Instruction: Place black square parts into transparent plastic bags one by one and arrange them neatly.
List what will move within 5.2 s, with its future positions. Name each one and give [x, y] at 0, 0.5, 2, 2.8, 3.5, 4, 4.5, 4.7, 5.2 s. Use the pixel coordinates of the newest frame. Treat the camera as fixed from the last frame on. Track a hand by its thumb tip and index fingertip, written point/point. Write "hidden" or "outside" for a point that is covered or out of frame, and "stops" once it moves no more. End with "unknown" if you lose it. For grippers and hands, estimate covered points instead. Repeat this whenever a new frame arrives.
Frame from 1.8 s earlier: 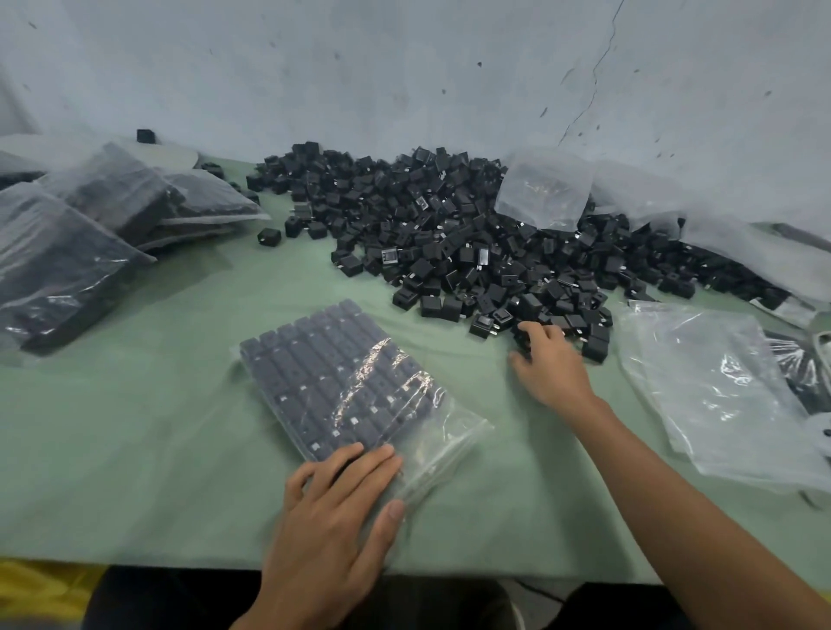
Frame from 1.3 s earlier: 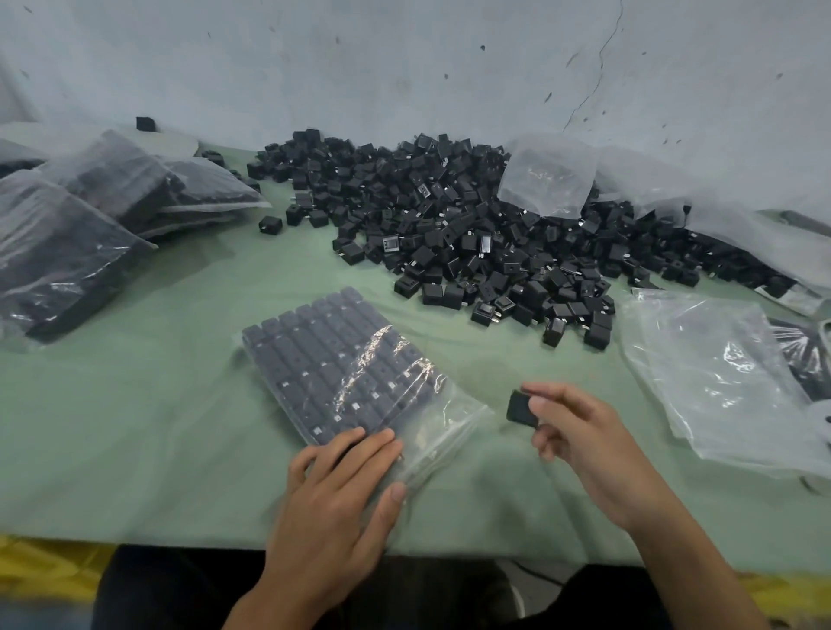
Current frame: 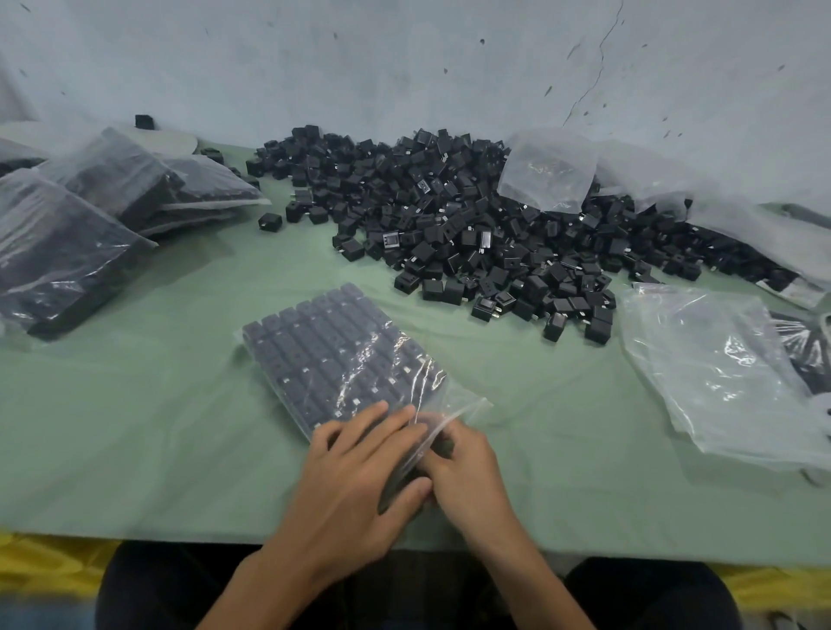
black square charger plug: [554, 327] [556, 325] [435, 425] hidden hidden hidden hidden hidden hidden
black square charger plug: [483, 309] [483, 309] [483, 309] [483, 309] [487, 328] [510, 443] [454, 417] [448, 414] hidden
left hand: [423, 484]/[421, 434] [431, 494]/[424, 439] [415, 457]/[425, 426] [435, 475]/[435, 423] [432, 480]/[436, 424] [431, 455]/[435, 430] [427, 425]/[432, 423] [429, 422]/[432, 422] [436, 438]/[460, 395]
right hand: [411, 443]/[400, 421] [549, 321]/[555, 308] [437, 427]/[427, 401] [509, 344]/[495, 329] [471, 329]/[484, 308] [509, 459]/[500, 420] [448, 418]/[465, 417] [459, 412]/[462, 413] [454, 431]/[458, 416]

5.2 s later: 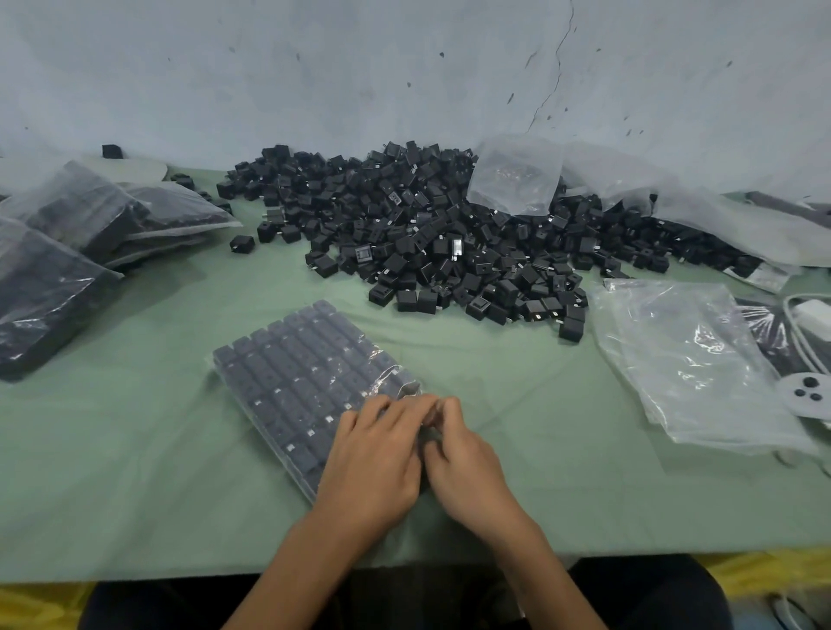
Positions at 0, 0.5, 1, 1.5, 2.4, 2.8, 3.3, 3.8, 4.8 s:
black square charger plug: hidden hidden [517, 311] [445, 448] [443, 424] [439, 422] [439, 420] hidden hidden
left hand: [411, 450]/[433, 405] [423, 454]/[431, 407] [420, 455]/[428, 404] [419, 435]/[427, 401] [424, 415]/[431, 407] [422, 412]/[421, 390] [425, 413]/[423, 410] [433, 419]/[430, 418] [368, 466]/[357, 419]
right hand: [430, 441]/[432, 426] [500, 335]/[490, 328] [498, 309]/[515, 309] [443, 466]/[446, 434] [431, 434]/[442, 416] [429, 436]/[439, 408] [436, 423]/[454, 422] [443, 417]/[455, 421] [435, 425]/[454, 435]

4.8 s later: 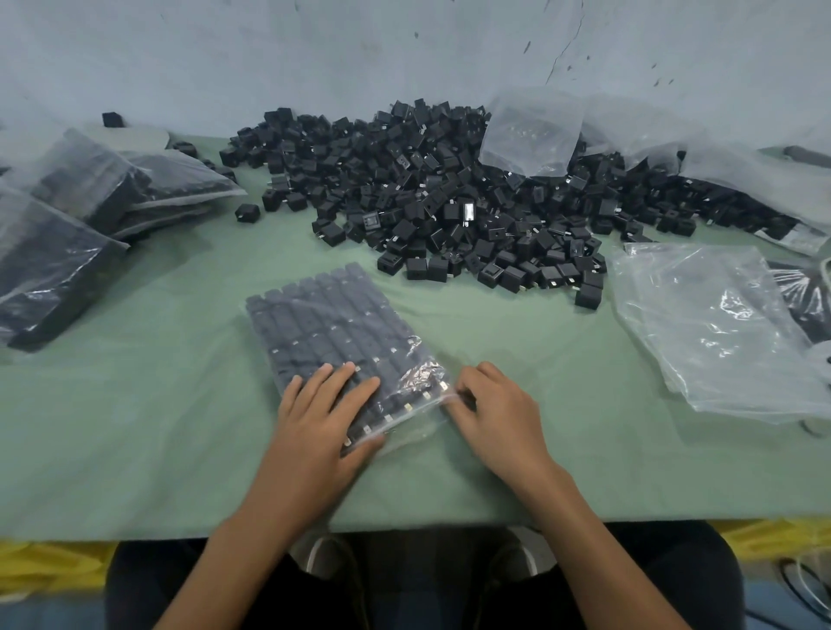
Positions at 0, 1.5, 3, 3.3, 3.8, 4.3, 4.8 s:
clear zip bag of black chargers: [347, 356] [353, 399] [343, 421] [342, 421] [342, 421] [332, 428] [331, 428]
left hand: [379, 434]/[367, 388] [309, 531]/[318, 544] [286, 572]/[282, 597] [298, 570]/[281, 600] [296, 576]/[279, 600] [256, 577]/[239, 617] [267, 567]/[274, 581]
right hand: [445, 394]/[466, 404] [367, 565]/[364, 567] [341, 538]/[357, 565] [349, 531]/[364, 554] [353, 529]/[354, 547] [391, 525]/[390, 538] [351, 551]/[353, 571]

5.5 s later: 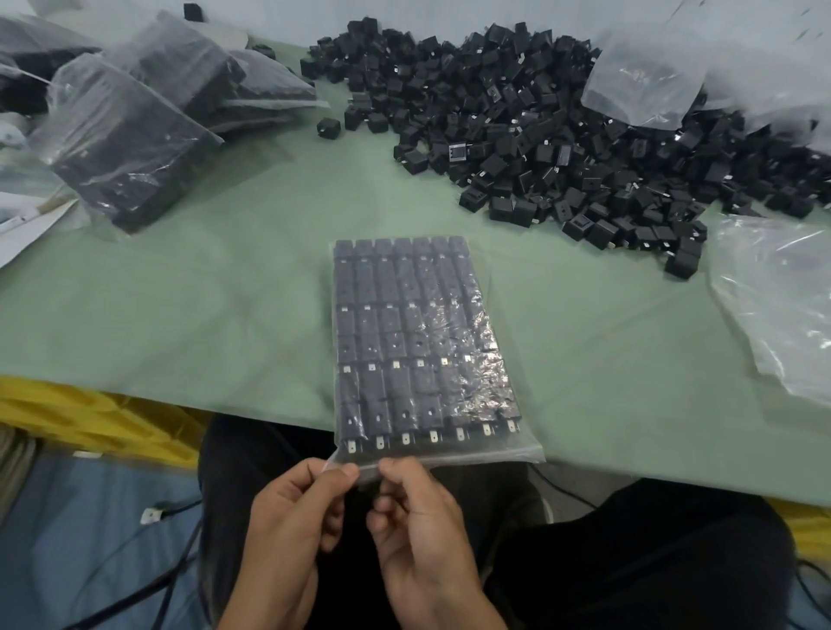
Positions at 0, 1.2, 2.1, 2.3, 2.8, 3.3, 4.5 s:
clear zip bag of black chargers: [419, 348] [420, 351] [416, 354] [410, 360] [390, 401] [392, 402] [406, 313]
left hand: [352, 469]/[342, 501] [356, 479]/[346, 497] [409, 471]/[412, 485] [392, 475]/[395, 491] [331, 542]/[340, 511] [312, 511]/[322, 470] [436, 425]/[431, 408]
right hand: [367, 471]/[376, 472] [508, 444]/[527, 457] [509, 448]/[499, 464] [502, 460]/[486, 474] [433, 459]/[417, 461] [438, 456]/[416, 452] [470, 322]/[450, 325]

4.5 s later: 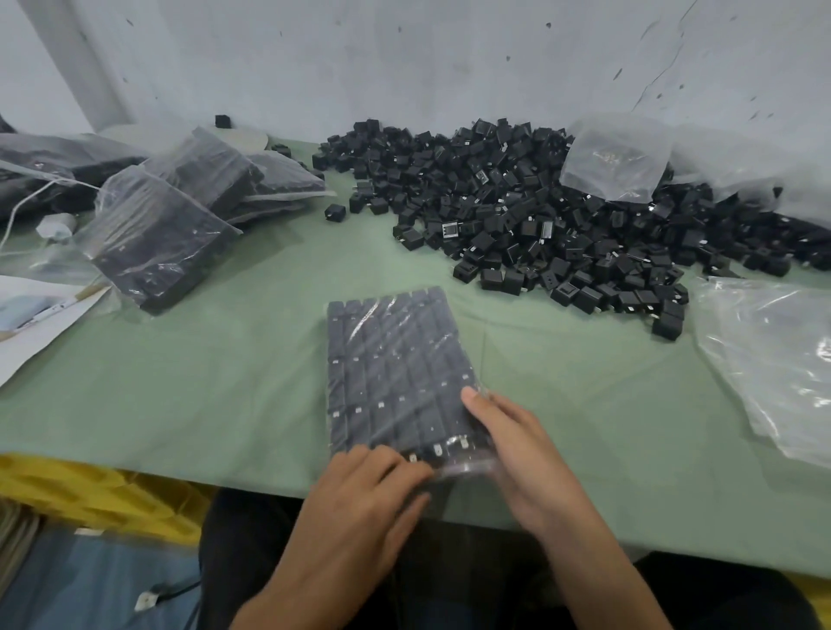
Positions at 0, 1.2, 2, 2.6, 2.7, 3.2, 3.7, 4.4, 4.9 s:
clear zip bag of black chargers: [401, 386] [411, 349] [419, 346] [420, 344] [421, 344] [423, 340] [424, 340] [420, 345] [414, 347]
black square charger plug: [667, 327] [667, 327] [676, 323] [545, 443] [490, 454] [479, 399] [448, 373] [412, 343] [403, 338]
left hand: [430, 497]/[426, 480] [456, 411]/[451, 410] [449, 418]/[446, 425] [453, 399]/[454, 405] [452, 396]/[453, 401] [457, 376]/[458, 377] [465, 391]/[471, 386] [473, 394]/[476, 392] [459, 412]/[461, 412]
right hand: [461, 393]/[443, 396] [459, 426]/[445, 429] [650, 332]/[660, 326] [533, 457]/[516, 424] [476, 470]/[464, 425] [465, 409]/[463, 379] [460, 419]/[468, 384] [441, 444]/[441, 432] [423, 435]/[423, 371]

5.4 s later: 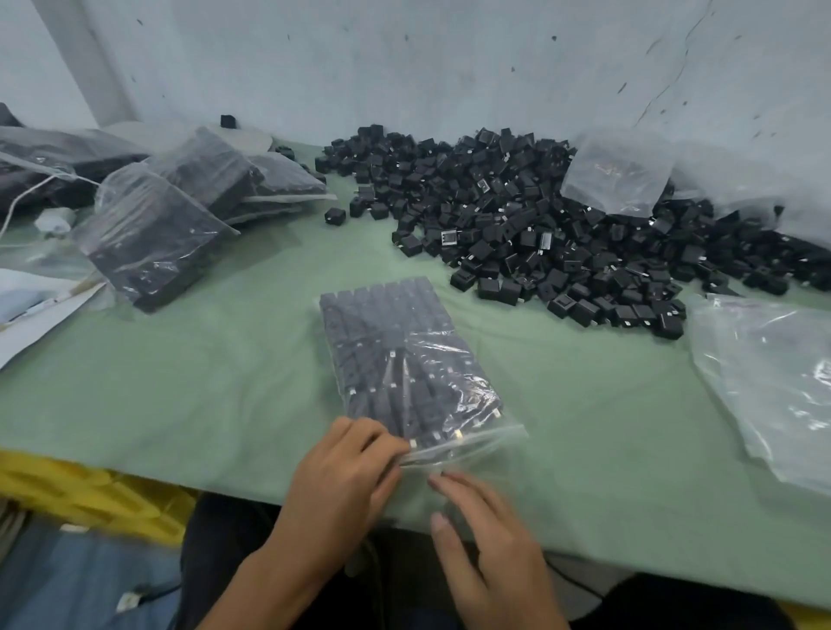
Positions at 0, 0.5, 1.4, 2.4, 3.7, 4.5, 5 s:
clear zip bag of black chargers: [408, 372] [405, 427] [402, 423] [400, 428] stops
black square charger plug: [392, 344] [384, 394] [385, 392] [382, 396] stops
left hand: [396, 460]/[399, 453] [336, 550]/[327, 553] [324, 567]/[328, 579] [323, 571]/[315, 592] [330, 571]/[335, 579] [335, 574]/[324, 601] [348, 583]/[317, 613]
right hand: [438, 522]/[427, 484] [374, 517]/[352, 544] [320, 561]/[315, 561] [352, 553]/[351, 552] [459, 525]/[457, 539] [350, 556]/[347, 548] [401, 546]/[407, 545]

